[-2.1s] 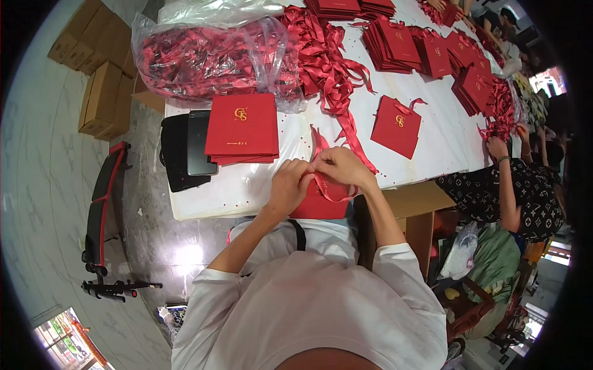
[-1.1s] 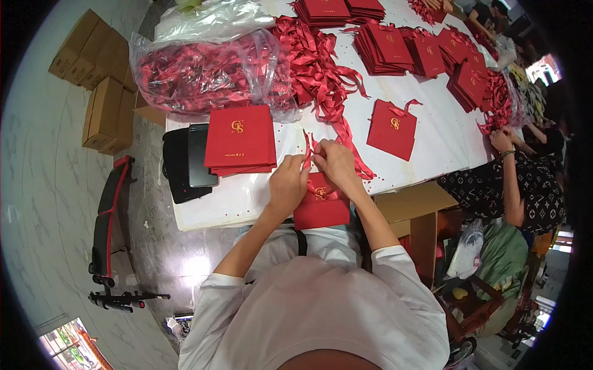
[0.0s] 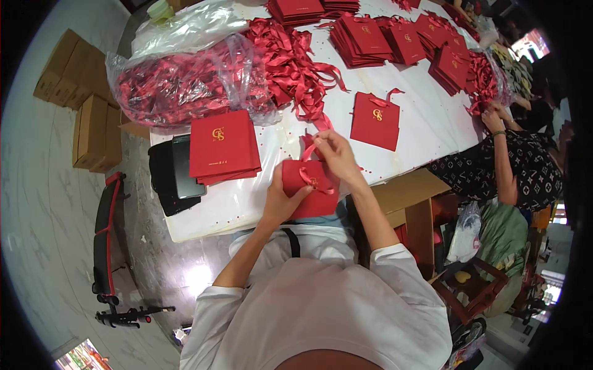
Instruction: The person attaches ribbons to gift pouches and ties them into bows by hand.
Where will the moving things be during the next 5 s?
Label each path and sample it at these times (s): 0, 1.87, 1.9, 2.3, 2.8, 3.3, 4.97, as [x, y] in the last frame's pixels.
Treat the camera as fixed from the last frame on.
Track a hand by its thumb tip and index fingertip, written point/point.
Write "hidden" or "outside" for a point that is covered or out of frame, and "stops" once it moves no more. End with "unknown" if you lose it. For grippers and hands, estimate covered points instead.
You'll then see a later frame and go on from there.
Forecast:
red gift pouch with gold logo: [309, 189] [382, 107] stops
red gift pouch with gold logo: [221, 143] [221, 143] [221, 143] [224, 145] [292, 180] [299, 191] [295, 205]
red satin ribbon: [310, 163] [384, 79] stops
red satin ribbon: hidden [339, 157] [339, 157] [335, 152] [381, 175] [333, 207] [328, 199]
left hand: [306, 185]/[287, 159] [259, 176]/[254, 161] [257, 174]/[248, 155] [244, 174]/[239, 150] [303, 210]/[319, 192] [307, 195]/[304, 173] [299, 191]/[303, 181]
right hand: [315, 140]/[313, 139] [367, 127]/[374, 111] [369, 126]/[375, 111] [327, 173]/[330, 168] [414, 162]/[412, 158] [315, 177]/[319, 176] [311, 179]/[314, 177]

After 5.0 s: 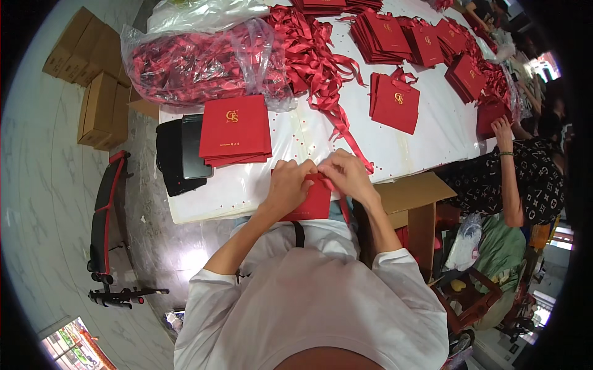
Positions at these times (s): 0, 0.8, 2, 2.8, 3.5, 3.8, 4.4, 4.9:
red gift pouch with gold logo: [302, 194] [301, 190] [310, 175] [321, 178] [325, 176] [324, 179] [320, 189] [313, 193]
red satin ribbon: [335, 191] [317, 180] [331, 158] [339, 153] [340, 154] [341, 157] [323, 163] [331, 184]
left hand: [308, 181]/[312, 171] [310, 171]/[306, 164] [302, 177]/[299, 171] [306, 174]/[295, 149] [300, 163]/[299, 158] [298, 163]/[299, 158] [308, 171]/[304, 165] [309, 172]/[306, 168]
right hand: [321, 169]/[324, 168] [327, 171]/[335, 171] [300, 189]/[300, 173] [314, 163]/[319, 161] [307, 164]/[313, 163] [309, 164]/[315, 163] [316, 157]/[322, 157] [307, 162]/[309, 167]

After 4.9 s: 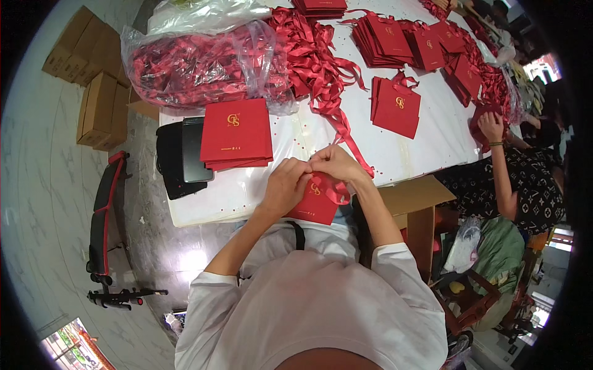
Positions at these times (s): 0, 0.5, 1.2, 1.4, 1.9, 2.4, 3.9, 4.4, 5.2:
red gift pouch with gold logo: [313, 197] [314, 196] [313, 198] [313, 198] [320, 182] [311, 176] [396, 108] stops
red gift pouch with gold logo: [233, 130] [233, 130] [233, 130] [233, 130] [233, 130] [233, 130] [308, 182] [310, 188] [306, 193]
red satin ribbon: [332, 188] [320, 180] [319, 182] [322, 182] [334, 167] [331, 157] [402, 81] stops
red satin ribbon: hidden hidden hidden hidden hidden hidden [361, 215] [346, 197] [324, 173]
left hand: [309, 176]/[307, 172] [302, 165]/[297, 161] [305, 157]/[304, 155] [309, 159]/[308, 156] [302, 174]/[296, 153] [306, 192]/[299, 173] [317, 177]/[317, 156] [317, 174]/[319, 161] [314, 177]/[318, 169]
right hand: [307, 166]/[309, 171] [326, 140]/[332, 143] [313, 156]/[314, 157] [315, 156]/[316, 157] [341, 138]/[338, 144] [340, 131]/[335, 136] [341, 177]/[340, 174] [327, 168]/[333, 168] [322, 174]/[332, 166]

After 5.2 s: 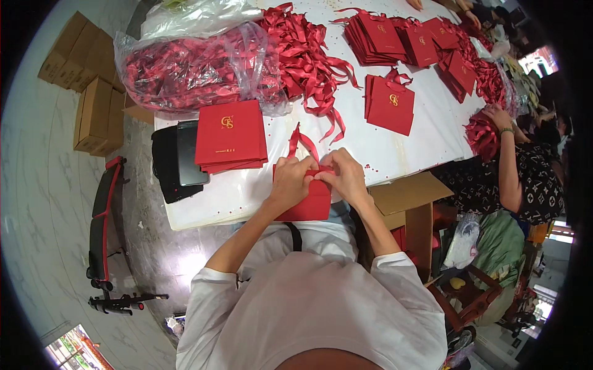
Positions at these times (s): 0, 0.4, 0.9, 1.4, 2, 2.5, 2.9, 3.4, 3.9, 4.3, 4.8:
red gift pouch with gold logo: [303, 193] [301, 189] [302, 192] [304, 181] [301, 181] [301, 181] [301, 181] [317, 179] [324, 180] [314, 179] [314, 192]
red satin ribbon: [321, 172] [329, 182] [323, 176] [318, 179] [320, 169] [300, 179] [307, 165] [317, 151] [318, 152] [308, 162] [320, 191]
left hand: [310, 177]/[314, 169] [315, 177]/[320, 172] [318, 176]/[314, 171] [312, 155]/[309, 149] [298, 190]/[297, 188] [292, 178]/[289, 176] [285, 186]/[280, 176] [300, 173]/[293, 155] [296, 166]/[296, 160] [300, 165]/[292, 159] [310, 176]/[307, 171]
right hand: [319, 174]/[328, 165] [323, 168]/[327, 170] [330, 141]/[333, 143] [325, 188]/[328, 187] [337, 156]/[344, 157] [298, 188]/[299, 176] [304, 177]/[305, 171] [310, 164]/[314, 162] [304, 168]/[309, 165] [310, 169]/[314, 161] [309, 167]/[309, 170]

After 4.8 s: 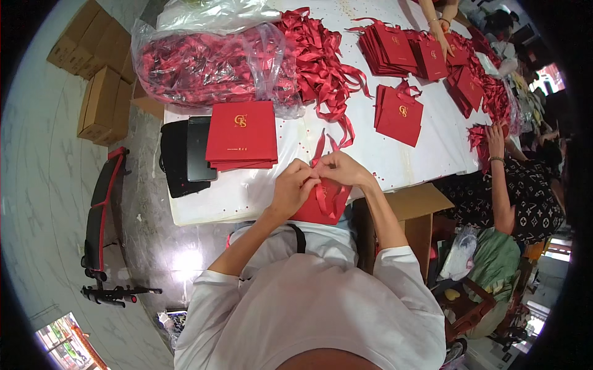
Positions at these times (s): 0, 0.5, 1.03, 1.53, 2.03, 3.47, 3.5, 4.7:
red gift pouch with gold logo: [320, 196] [320, 198] [315, 194] [318, 193] [329, 184] [400, 120] stops
red gift pouch with gold logo: [240, 131] [240, 131] [240, 131] [240, 131] [240, 131] [240, 131] [240, 131] [312, 186]
red satin ribbon: [326, 195] [325, 180] [325, 173] [327, 167] [333, 153] [407, 93] stops
left hand: [317, 180]/[315, 175] [310, 172]/[305, 168] [319, 149]/[313, 143] [324, 152]/[321, 150] [326, 185]/[322, 162] [273, 160]/[270, 143] [270, 160]/[265, 141] [311, 217]/[328, 206]
right hand: [316, 172]/[316, 174] [341, 137]/[339, 141] [330, 149]/[339, 150] [329, 147]/[329, 147] [350, 133]/[348, 138] [401, 125]/[410, 120] [394, 127]/[399, 122] [409, 172]/[406, 172]

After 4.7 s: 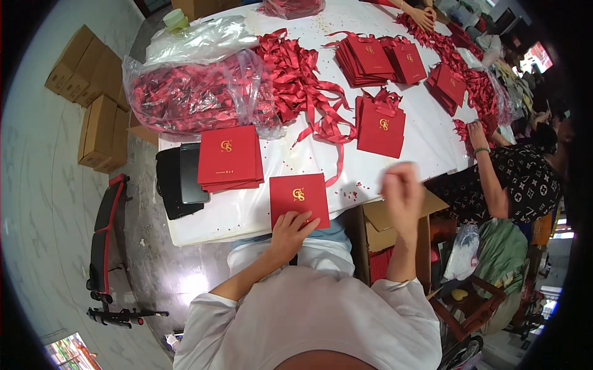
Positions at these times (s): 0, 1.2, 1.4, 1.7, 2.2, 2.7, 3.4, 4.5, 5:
red satin ribbon: hidden [356, 208] [357, 209] [355, 208] [314, 194] [310, 192] [327, 194] [323, 191] [328, 180]
left hand: [301, 231]/[317, 219] [304, 196]/[302, 185] [304, 195]/[302, 185] [304, 195]/[304, 185] [301, 195]/[302, 186] [304, 195]/[305, 187] [320, 198]/[315, 194] [304, 211]/[303, 206] [299, 196]/[296, 191]
right hand: [387, 177]/[385, 178] [314, 190]/[318, 187] [314, 191]/[318, 188] [312, 191]/[316, 189] [312, 192]/[317, 188] [313, 192]/[317, 190] [324, 165]/[326, 170] [336, 176]/[342, 175] [304, 203]/[306, 195]

